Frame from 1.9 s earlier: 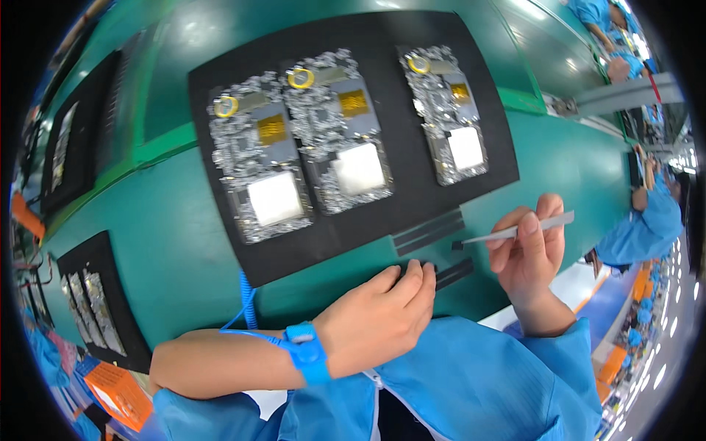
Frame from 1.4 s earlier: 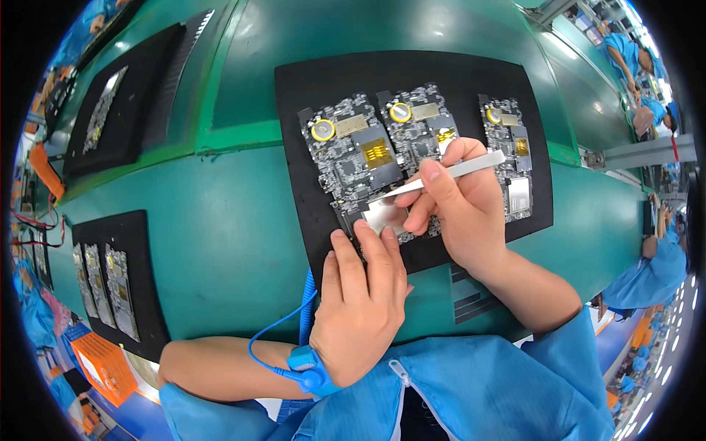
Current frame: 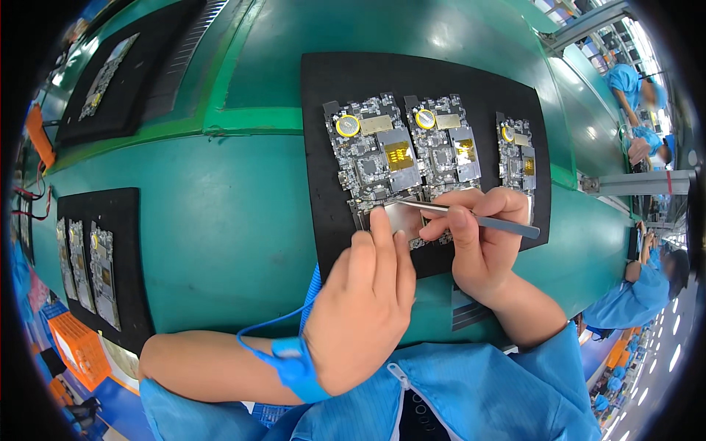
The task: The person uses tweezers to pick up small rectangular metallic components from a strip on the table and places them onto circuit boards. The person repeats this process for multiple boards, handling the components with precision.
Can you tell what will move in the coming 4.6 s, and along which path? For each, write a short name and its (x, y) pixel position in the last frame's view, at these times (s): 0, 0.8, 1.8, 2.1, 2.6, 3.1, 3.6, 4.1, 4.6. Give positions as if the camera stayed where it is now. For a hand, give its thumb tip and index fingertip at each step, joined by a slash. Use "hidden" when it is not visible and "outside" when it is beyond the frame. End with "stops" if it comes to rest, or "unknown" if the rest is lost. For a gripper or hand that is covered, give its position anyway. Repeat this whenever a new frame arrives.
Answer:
metal tweezers: (469, 217) (483, 228) (174, 244) (132, 245) (517, 239) (516, 286) (514, 287) (545, 264) (553, 252)
black foam tray with three circuit boards: (432, 160) (432, 160) (148, 277) (103, 218) (83, 270) (88, 252) stops
black foam tray with three circuit boards: hidden hidden (464, 52) (464, 52) (464, 52) (464, 52) (464, 52) (464, 52) (446, 27)
small dark rectangular pad: hidden hidden hidden hidden hidden (461, 301) (465, 302) (508, 268) (520, 254)
left hand: (393, 297)/(399, 239) (390, 296)/(392, 244) (83, 372)/(76, 346) (62, 296)/(61, 289) (78, 312)/(67, 292) (438, 337)/(457, 319) (442, 337)/(459, 319) (464, 269)/(473, 255) (438, 78)/(436, 74)
right hand: (447, 216)/(463, 212) (484, 220)/(507, 207) (301, 321)/(319, 270) (139, 292)/(151, 267) (537, 196)/(507, 242) (506, 283)/(506, 282) (506, 282)/(508, 282) (553, 253)/(545, 257) (564, 240)/(556, 246)

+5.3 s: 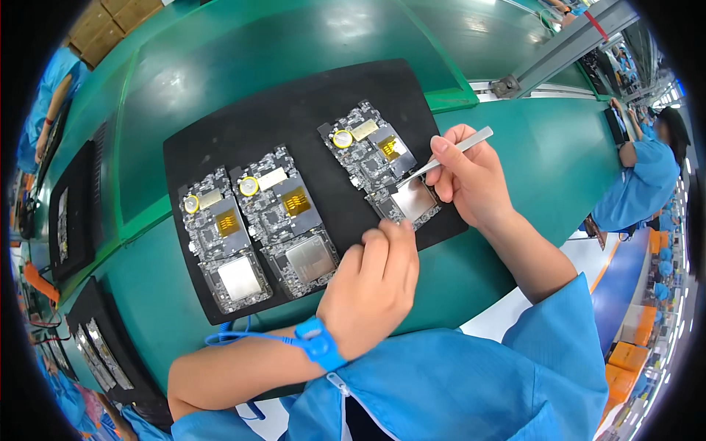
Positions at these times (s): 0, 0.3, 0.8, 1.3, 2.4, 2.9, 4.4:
metal tweezers: (447, 155) (441, 151) (439, 149) (437, 151) (451, 188) (452, 218) (416, 275)
left hand: (385, 263)/(386, 243) (390, 254)/(397, 227) (390, 253)/(396, 227) (392, 250)/(396, 225) (391, 267)/(400, 225) (392, 264)/(399, 226) (366, 344)/(364, 318)
right hand: (442, 137)/(443, 146) (429, 138)/(432, 148) (429, 137)/(432, 147) (427, 138)/(430, 148) (435, 189)/(443, 182) (419, 217)/(440, 208) (399, 277)/(408, 271)

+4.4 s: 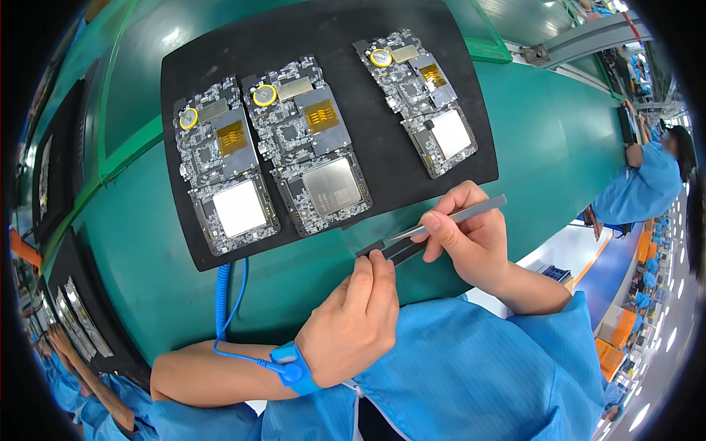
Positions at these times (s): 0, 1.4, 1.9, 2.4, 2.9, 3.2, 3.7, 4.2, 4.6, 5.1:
metal tweezers: (447, 219) (384, 140) (383, 141) (389, 195) (427, 195) (482, 223) (437, 226) (436, 224) (390, 157) (304, 146)
small dark rectangular pad: (378, 245) (305, 176) (304, 175) (299, 175) (303, 174) (303, 174) (303, 174) (303, 174) (303, 174) hidden
small dark rectangular pad: hidden hidden hidden hidden hidden hidden (368, 249) (370, 249) (314, 196) (244, 203)
left hand: (380, 298)/(381, 267) (324, 242)/(316, 211) (314, 237)/(316, 217) (322, 260)/(317, 218) (320, 257)/(318, 211) (337, 270)/(345, 232) (361, 303)/(365, 274) (360, 304)/(362, 273) (259, 260)/(224, 206) (298, 277)/(275, 243)
right hand: (429, 219)/(436, 215) (373, 123)/(381, 130) (370, 125)/(378, 134) (349, 197)/(361, 187) (397, 196)/(411, 183) (471, 219)/(478, 214) (413, 228)/(424, 222) (418, 224)/(426, 217) (398, 125)/(393, 133) (286, 132)/(303, 137)

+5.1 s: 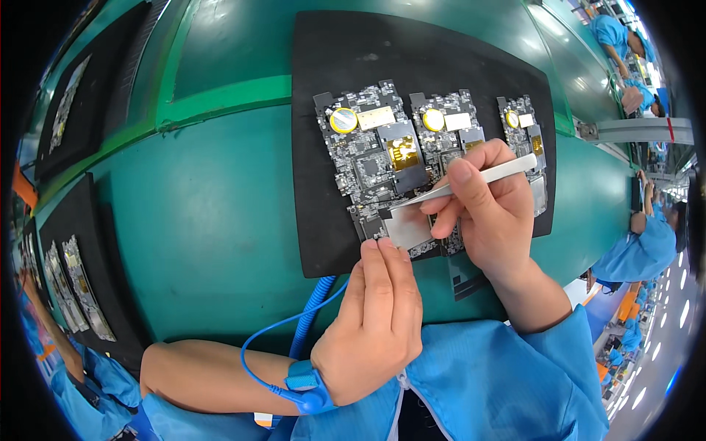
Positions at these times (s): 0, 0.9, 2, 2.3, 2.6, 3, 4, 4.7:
metal tweezers: (468, 181) (465, 183) (457, 250) (489, 234) (600, 202) (571, 182) (533, 205) (563, 170)
black foam tray with three circuit boards: (430, 146) (430, 146) (430, 146) (430, 146) (430, 146) (421, 136) (424, 132) (437, 133)
left hand: (401, 293)/(394, 258) (400, 284)/(392, 261) (397, 304)/(387, 269) (394, 300)/(388, 271) (391, 285)/(392, 259) (294, 236)/(273, 226) (300, 223)/(283, 215) (295, 226)/(285, 209)
right hand: (461, 163)/(461, 170) (456, 167)/(456, 173) (409, 245)/(435, 233) (468, 235)/(483, 221) (617, 188)/(606, 171) (562, 186)/(550, 182) (535, 196)/(533, 184) (554, 169)/(551, 162)

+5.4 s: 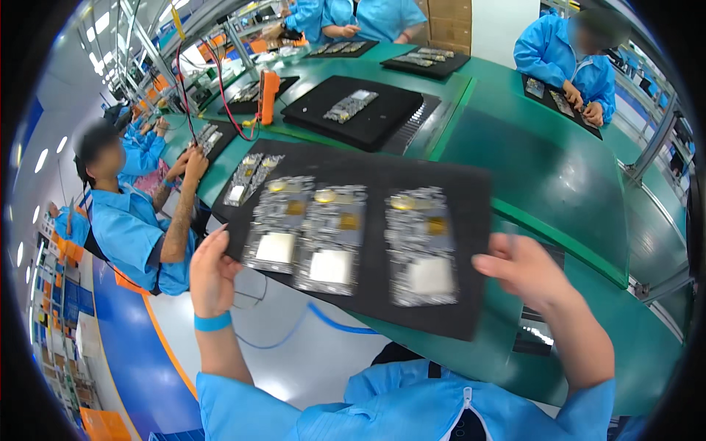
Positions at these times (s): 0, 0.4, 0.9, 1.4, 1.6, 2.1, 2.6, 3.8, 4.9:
metal tweezers: (458, 247) (334, 200) (587, 288) (567, 342) (558, 335) (555, 336) (575, 338) (609, 356) (621, 294)
black foam tray with three circuit boards: (355, 237) (283, 184) (290, 184) stops
small dark rectangular pad: hidden hidden hidden (516, 334) (516, 334) (516, 335) hidden hidden (611, 283)
left hand: (221, 234)/(230, 223) (215, 198)/(207, 197) (411, 287)/(424, 268) (502, 366)/(522, 349) (500, 366)/(520, 348) (494, 370)/(519, 352) (496, 373)/(518, 353) (498, 364)/(522, 348) (536, 356)/(554, 345)
right hand: (476, 260)/(496, 269) (324, 218)/(336, 216) (596, 269)/(582, 288) (562, 334)/(560, 338) (548, 329)/(547, 333) (545, 331)/(545, 334) (570, 335)/(571, 334) (626, 384)/(620, 376) (632, 293)/(628, 289)

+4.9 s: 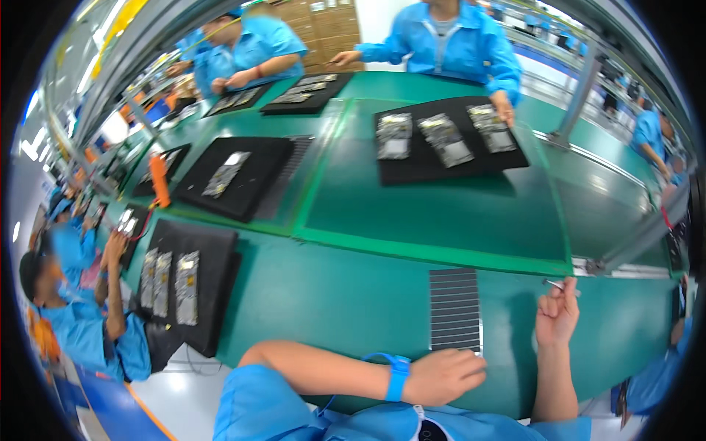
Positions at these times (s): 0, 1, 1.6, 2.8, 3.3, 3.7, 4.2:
metal tweezers: (560, 287) (570, 286) (517, 276) (514, 278) (516, 302) (512, 306) (522, 346)
black foam tray with three circuit boards: (447, 139) (421, 260) (410, 284) stops
small dark rectangular pad: (544, 281) (549, 280) (477, 291) stops
left hand: (463, 387)/(481, 373) (369, 324)/(381, 312) (464, 336)/(475, 312) stops
right hand: (575, 281)/(568, 279) (583, 278)/(573, 280) (514, 265)/(517, 270) (511, 267)/(516, 272) (503, 296)/(514, 299) (492, 299)/(506, 299) (516, 339)/(526, 337)

